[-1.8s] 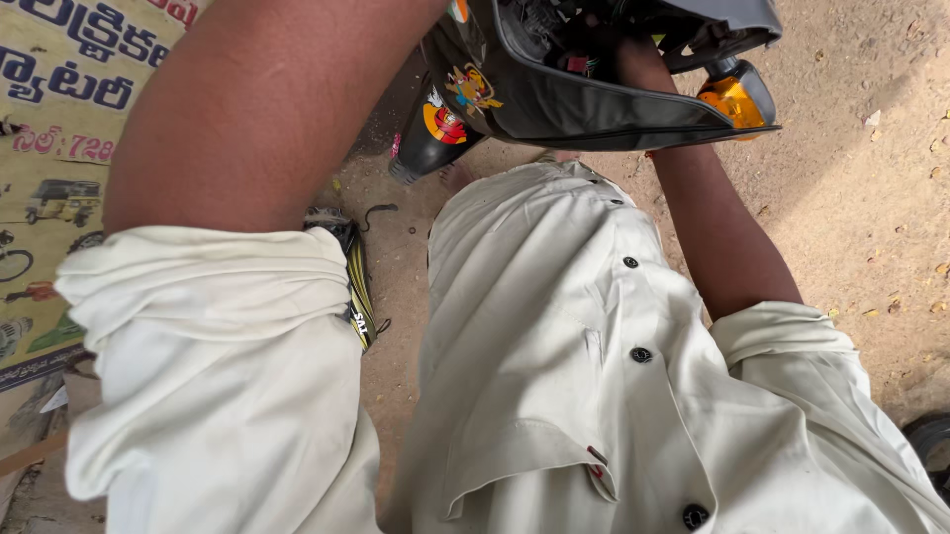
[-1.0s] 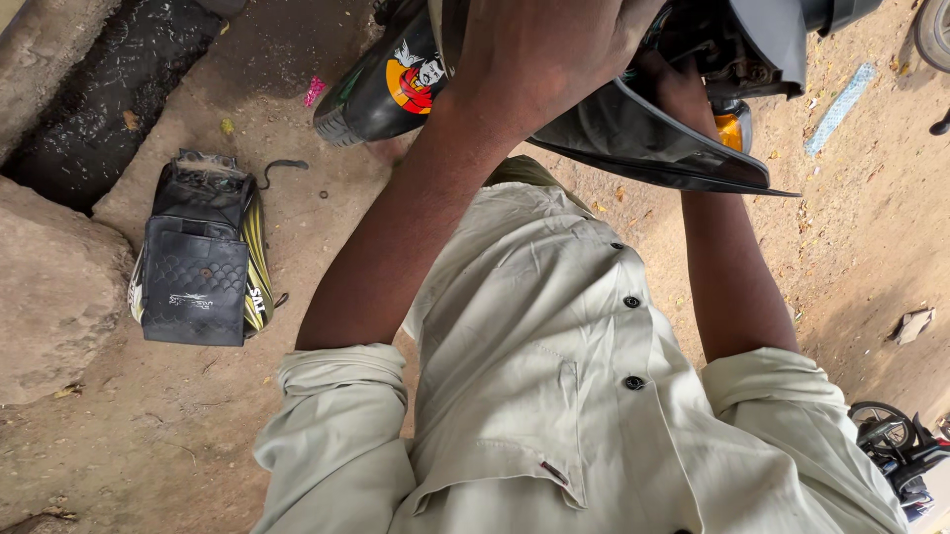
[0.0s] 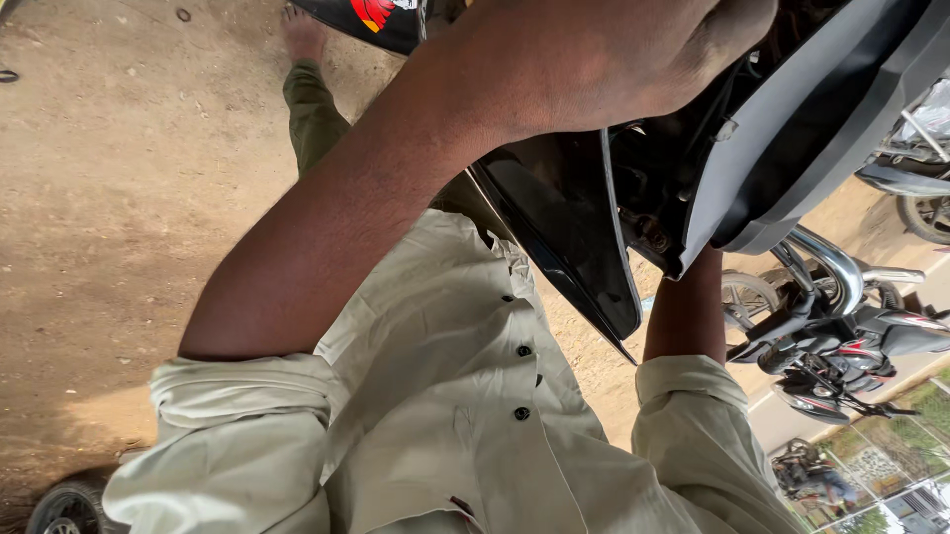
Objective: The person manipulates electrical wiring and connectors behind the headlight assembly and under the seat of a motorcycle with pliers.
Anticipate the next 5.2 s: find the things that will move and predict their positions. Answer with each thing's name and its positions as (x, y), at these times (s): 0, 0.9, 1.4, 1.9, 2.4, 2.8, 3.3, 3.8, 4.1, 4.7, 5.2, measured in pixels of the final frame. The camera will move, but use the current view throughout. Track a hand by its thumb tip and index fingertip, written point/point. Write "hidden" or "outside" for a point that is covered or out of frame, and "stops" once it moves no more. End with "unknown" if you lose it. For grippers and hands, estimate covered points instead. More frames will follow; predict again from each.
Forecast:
black headlight cowl: (549, 185) (576, 61) (582, 49) (644, 139) outside outside stops
bundle of wires with connectors: (581, 72) (581, 72) (581, 72) (581, 72) (581, 72) (389, 73) (323, 82) (324, 71) (339, 79) (330, 76) (321, 71)
left hand: (731, 1)/(714, 15) outside outside outside outside (418, 13)/outside (406, 6)/outside outside outside outside outside
right hand: (690, 113)/(689, 96) (682, 109)/(685, 88) (673, 109)/(676, 85) (651, 113)/(656, 86) (577, 68)/(576, 40) (506, 58)/(501, 52) (484, 55)/(480, 64) (499, 62)/(494, 55) (506, 68)/(510, 48) (513, 63)/(516, 63) (506, 59)/(531, 27)

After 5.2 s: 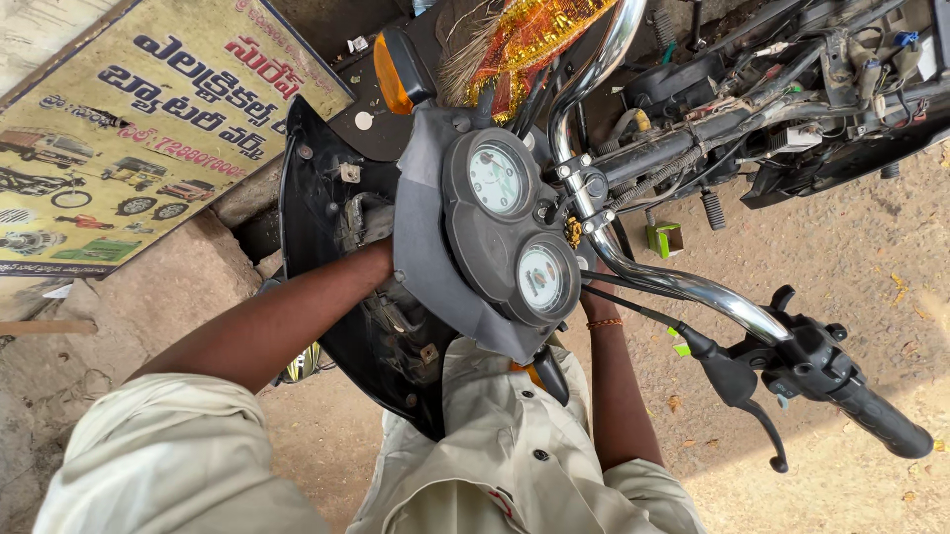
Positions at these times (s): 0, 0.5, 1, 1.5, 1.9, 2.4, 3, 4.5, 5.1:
black headlight cowl: (338, 260) (338, 260) (305, 229) (352, 267) (120, 330) (327, 248) (346, 235) (321, 228) (327, 206)
bundle of wires with connectors: (393, 311) hidden hidden hidden (509, 203) stops
left hand: (457, 257)/(464, 234) (465, 228)/(473, 209) (423, 243)/(427, 225) (408, 272)/(416, 255) (398, 273)/(399, 258) (433, 247)/(409, 213) (420, 256)/(390, 222) (394, 255)/(372, 230) (380, 233)/(368, 210)
right hand: (563, 259)/(580, 233) (559, 267)/(573, 250) (562, 256)/(574, 237) (582, 270)/(589, 256) (636, 279)/(645, 265) (637, 283)/(648, 269) (647, 270)/(660, 258) (652, 296)/(665, 282) (549, 352)/(546, 341)

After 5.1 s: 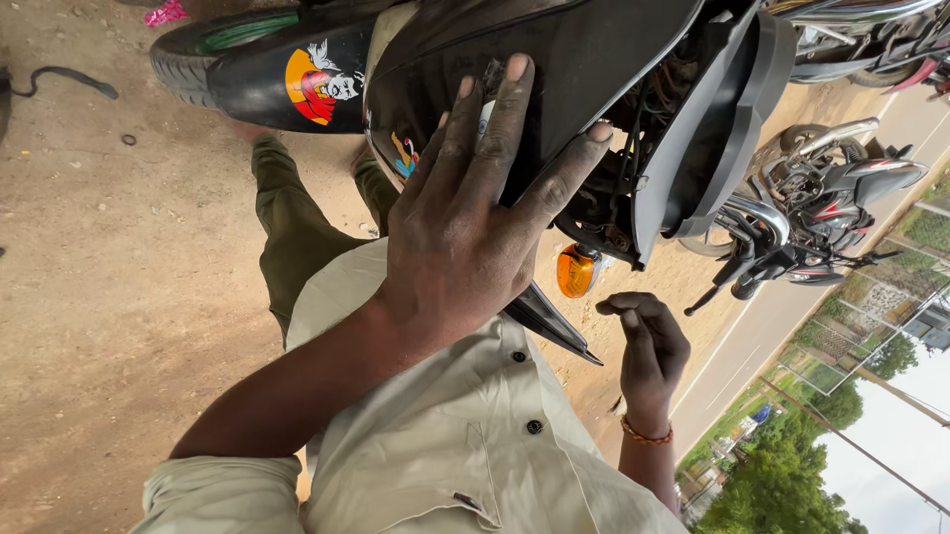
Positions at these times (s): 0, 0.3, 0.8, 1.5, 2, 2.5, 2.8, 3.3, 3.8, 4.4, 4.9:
black headlight cowl: (520, 111) (531, 95) (544, 83) (525, 81) (518, 93) (533, 110) (529, 123) (534, 116) (529, 109) (528, 133) (502, 156)
bundle of wires with connectors: (653, 111) (644, 105) (623, 78) (627, 87) (611, 100) (607, 105) (569, 106) (574, 115) (581, 137) (541, 124) (554, 128)
left hand: (537, 174)/(600, 136) (558, 194)/(617, 145) (525, 195)/(605, 142) (531, 198)/(591, 146) (520, 192)/(584, 150) (523, 207)/(597, 166) (518, 213)/(595, 169) (520, 210)/(600, 161) (521, 202)/(602, 157) (506, 208)/(583, 166) (507, 211)/(572, 175)
right hand: (631, 303)/(620, 291) (523, 189)/(518, 141) (517, 128)/(546, 83) (537, 112)/(539, 105) (516, 155)/(537, 124) (523, 158)/(536, 145) (522, 163)/(535, 152) (525, 180)/(546, 144) (528, 221)/(548, 221) (493, 145)/(513, 105) (520, 168)/(523, 158)

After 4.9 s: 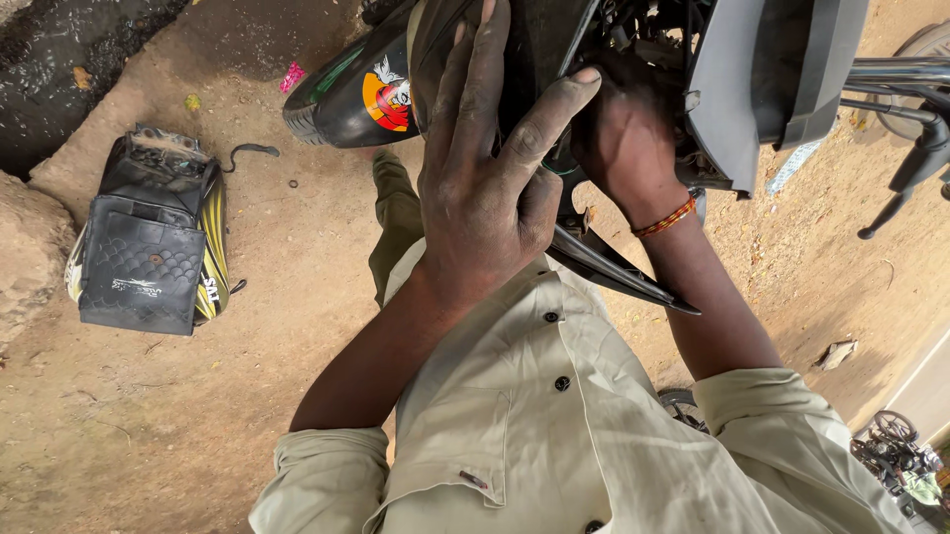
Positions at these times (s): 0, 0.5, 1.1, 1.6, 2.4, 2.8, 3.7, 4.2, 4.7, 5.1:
black headlight cowl: (505, 89) (511, 114) (507, 101) (505, 101) (529, 141) (530, 168) (533, 159) (540, 149) stops
bundle of wires with connectors: (638, 37) (607, 115) (630, 68) (627, 77) (603, 93) (559, 111) (560, 99) (565, 99) (586, 52) (579, 42)
left hand: (534, 147)/(575, 89) (541, 145)/(595, 90) (534, 148)/(586, 84) (536, 149)/(590, 86) (522, 139)/(577, 88) (530, 147)/(567, 86) (534, 151)/(582, 89) (540, 151)/(600, 96) (541, 149)/(610, 96) (546, 150)/(613, 99)
right hand: (605, 96)/(609, 84) (608, 45)/(591, 41) (616, 148)/(608, 111) (597, 170)/(593, 134) (603, 182)/(593, 113) (572, 87)/(584, 56) (565, 102)/(575, 64) (575, 79)/(577, 33) (576, 83)/(575, 78) (565, 76)/(567, 67)

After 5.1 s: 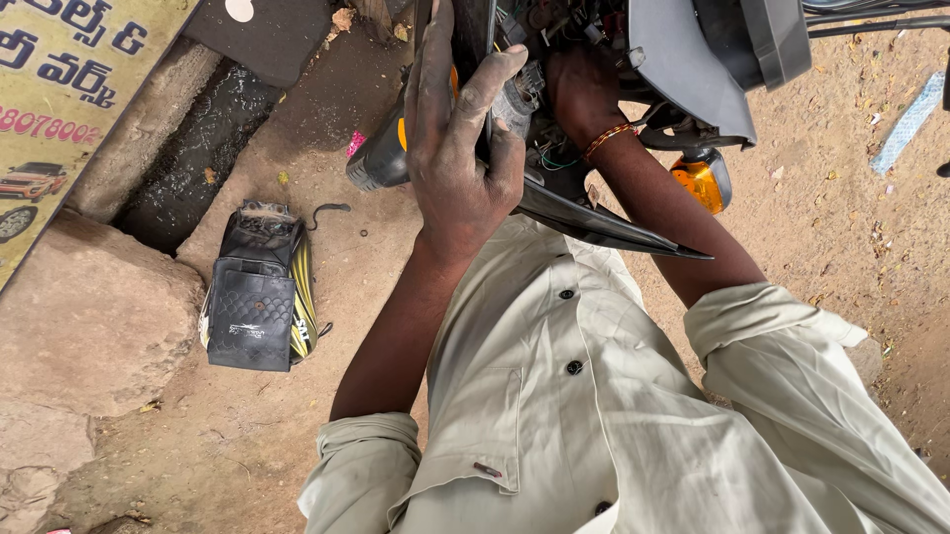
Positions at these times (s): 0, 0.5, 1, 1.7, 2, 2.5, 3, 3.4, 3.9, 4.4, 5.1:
black headlight cowl: (482, 111) (482, 114) (500, 144) (515, 144) (521, 136) (519, 134) (490, 119) (492, 133) (492, 134) (500, 127) (497, 143)
bundle of wires with connectors: (564, 44) (547, 28) (522, 43) (517, 67) (511, 73) (518, 83) (549, 79) (559, 90) (559, 87) (549, 85) (546, 90)
left hand: (493, 117)/(515, 54) (496, 121)/(513, 56) (496, 141)/(510, 71) (507, 151)/(516, 83) (509, 146)/(516, 80) (505, 143)/(513, 80) (479, 127)/(490, 62) (480, 133)/(492, 70) (479, 131)/(496, 66) (488, 130)/(500, 70) (479, 129)/(479, 67)
right hand: (558, 77)/(559, 69) (549, 68)/(554, 67) (537, 94)/(538, 86) (530, 110)/(529, 112) (530, 136)/(530, 135) (537, 156)/(542, 146) (591, 175)/(584, 147) (594, 136)/(598, 105) (601, 151)/(588, 104) (584, 179)/(560, 126) (545, 98)/(552, 53)

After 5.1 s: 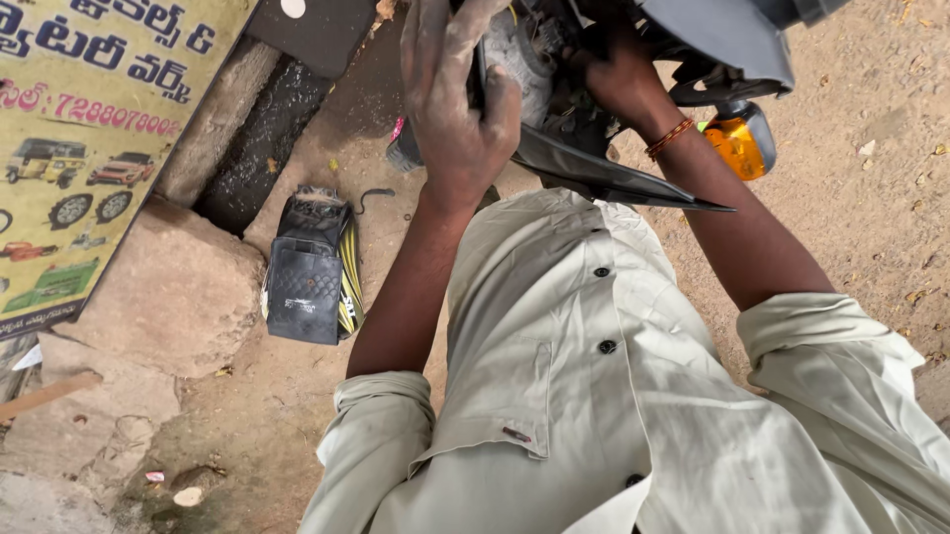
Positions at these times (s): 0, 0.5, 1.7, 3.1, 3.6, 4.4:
black headlight cowl: (505, 82) hidden (506, 130) outside outside hidden
motorcycle handlebar with instrument cluster: (757, 18) (757, 18) (757, 18) (757, 18) outside (566, 127)
bundle of wires with connectors: (572, 44) (577, 62) (605, 63) hidden hidden hidden
right hand: (570, 53)/(578, 5) (571, 68)/(575, 40) (629, 50)/(643, 27) (915, 36)/(937, 46) outside (793, 175)/(750, 156)

